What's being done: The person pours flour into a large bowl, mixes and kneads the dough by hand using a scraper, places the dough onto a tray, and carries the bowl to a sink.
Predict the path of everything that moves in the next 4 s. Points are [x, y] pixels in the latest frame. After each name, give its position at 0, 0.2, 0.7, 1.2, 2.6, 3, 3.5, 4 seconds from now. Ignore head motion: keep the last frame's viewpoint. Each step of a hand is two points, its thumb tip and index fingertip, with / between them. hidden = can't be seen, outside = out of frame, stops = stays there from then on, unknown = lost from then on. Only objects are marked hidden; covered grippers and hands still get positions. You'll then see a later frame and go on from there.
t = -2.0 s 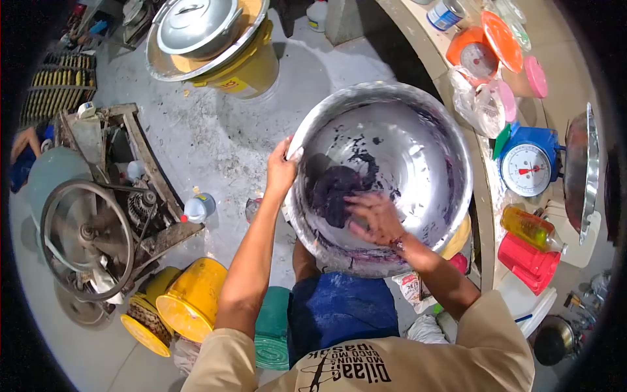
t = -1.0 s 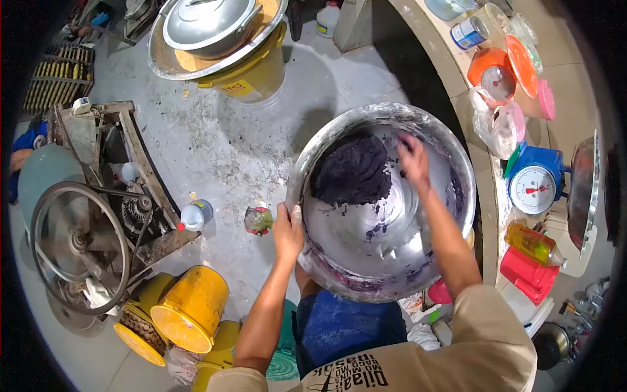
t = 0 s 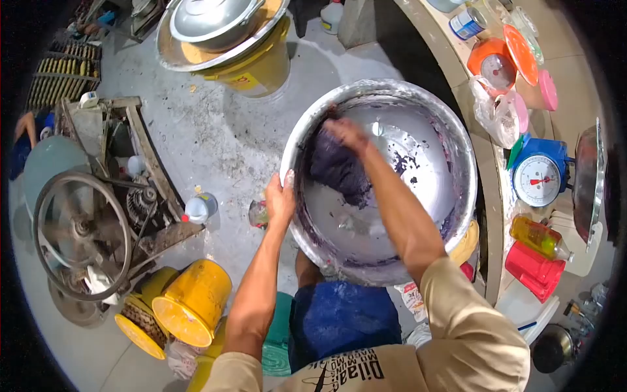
large steel mixing bowl: [379, 181] [379, 176] [385, 165] [385, 167] [380, 162] [385, 159] [388, 158] [388, 173]
dark purple dough: [338, 162] [343, 192] [390, 192] [390, 192] [358, 181] [415, 139] [402, 139] [362, 163]
left hand: [290, 172]/[287, 175] [290, 171]/[290, 175] [299, 174]/[296, 177] [299, 163]/[295, 168] [308, 205]/[291, 190] [310, 201]/[294, 188] [309, 177]/[294, 158] [309, 175]/[302, 165]
right hand: [328, 129]/[329, 127] [329, 218]/[325, 196] [406, 151]/[419, 130] [403, 161]/[409, 139] [353, 216]/[340, 217] [428, 169]/[430, 159] [396, 139]/[407, 126] [386, 167]/[387, 158]

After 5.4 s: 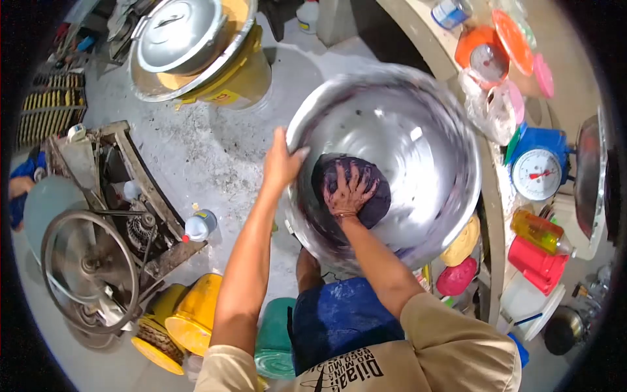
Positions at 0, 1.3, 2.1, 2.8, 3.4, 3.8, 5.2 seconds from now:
large steel mixing bowl: [382, 169] [362, 175] [353, 170] [357, 167] [361, 171] [384, 181] [382, 176]
dark purple dough: [353, 190] [355, 216] [360, 152] [348, 159] [356, 191] [371, 172] [348, 209]
left hand: [305, 155]/[286, 133] [299, 231]/[282, 221] [294, 228]/[276, 226] [297, 225]/[280, 221] [283, 225]/[270, 226] [303, 228]/[292, 210] [291, 202]/[282, 202]
right hand: [327, 183]/[340, 163] [360, 236]/[350, 232] [371, 147]/[370, 131] [361, 112]/[363, 100] [370, 209]/[374, 189] [376, 190]/[369, 165] [354, 230]/[345, 213]

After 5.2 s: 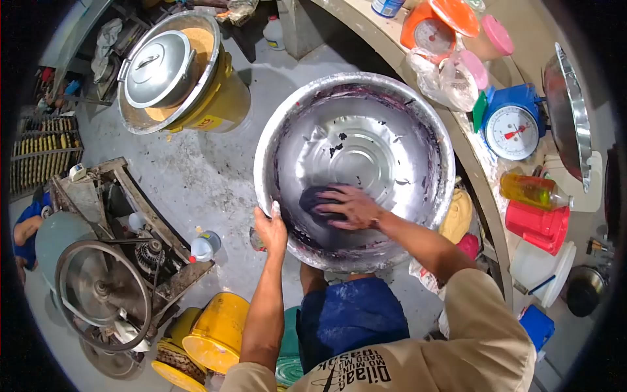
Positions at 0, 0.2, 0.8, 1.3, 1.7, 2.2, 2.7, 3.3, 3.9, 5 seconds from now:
large steel mixing bowl: [355, 171] [355, 174] [345, 162] stops
dark purple dough: [325, 205] [356, 218] [337, 208] [337, 212] [343, 222] [340, 217] stops
yellow bucket lid: [177, 381] [177, 381] [177, 381] [177, 381] [177, 381] [177, 381] [177, 381] outside [207, 386] [189, 381]
left hand: [275, 205]/[268, 207] [276, 204]/[269, 210] [275, 206]/[265, 204] [255, 258]/[252, 255] [300, 384]/[301, 385] [307, 390]/[307, 390] [206, 390]/[205, 387] outside [235, 382]/[233, 379] [183, 320]/[183, 318]
right hand: [333, 223]/[321, 207] [384, 237]/[382, 220] [321, 201]/[323, 175] [326, 179]/[326, 165] [331, 230]/[328, 220] [324, 202]/[323, 189] [235, 335]/[223, 319] [230, 358]/[227, 346] [206, 357]/[203, 347] [258, 284]/[260, 264]

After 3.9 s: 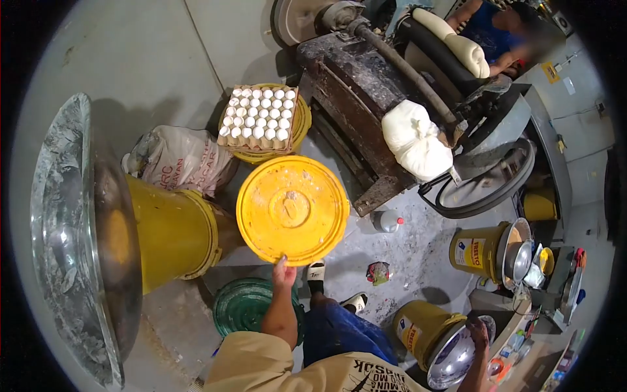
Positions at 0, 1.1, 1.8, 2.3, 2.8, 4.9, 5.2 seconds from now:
left hand: [285, 255]/[284, 249] [440, 264]/[436, 260] [494, 211]/[491, 212] [505, 177]/[504, 178] [505, 143]/[505, 143] unknown
right hand: [468, 324]/[470, 319] [480, 345]/[479, 341] [530, 285]/[527, 286] [556, 231]/[555, 229] [553, 162]/[552, 161] unknown

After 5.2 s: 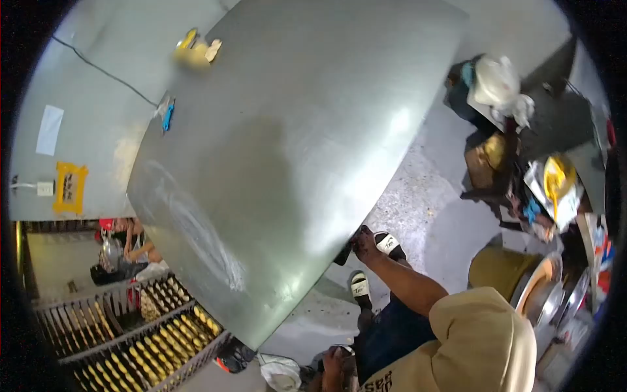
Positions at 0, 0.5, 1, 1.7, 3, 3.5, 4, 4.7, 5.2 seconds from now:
metal baking tray: [348, 248] [375, 281] [545, 359] hidden [535, 389] outside outside outside outside
left hand: [341, 350]/[342, 349] [307, 352]/[307, 349] [387, 319]/[385, 316] [533, 367]/[533, 365] [560, 350]/[560, 350] [562, 354]/[562, 354] [547, 364]/[546, 363] [562, 343]/[561, 342] [566, 316]/[562, 317]
right hand: [360, 227]/[357, 229] [410, 310]/[415, 302] unknown

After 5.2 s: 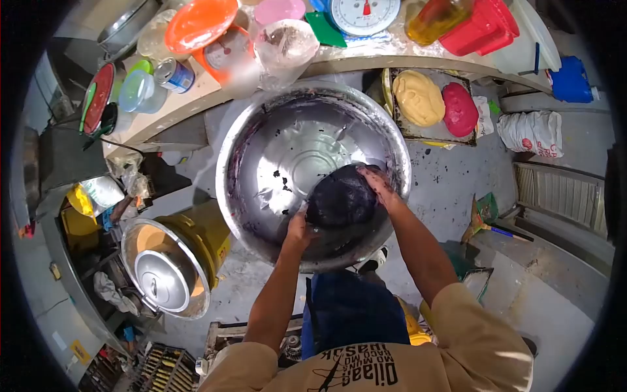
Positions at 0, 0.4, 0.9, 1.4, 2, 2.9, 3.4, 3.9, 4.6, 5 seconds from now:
dark purple dough: [342, 197] [338, 199] [326, 224] [473, 318] [498, 341] hidden hidden hidden [484, 334] [484, 334]
left hand: [303, 206]/[312, 206] [305, 198]/[321, 197] [323, 210]/[330, 203] [507, 353]/[515, 339] [460, 317]/[459, 311] [346, 312]/[344, 312] [315, 319]/[318, 316] [380, 318]/[388, 312] [414, 307]/[419, 301] [404, 315]/[406, 310]
right hand: [360, 170]/[358, 170] [343, 191]/[347, 180] [342, 300]/[338, 276] [478, 324]/[490, 309] [502, 351]/[507, 342] [459, 260]/[459, 265] [414, 181]/[419, 186] [374, 154]/[379, 155] [372, 154]/[374, 154] [372, 154]/[372, 155]

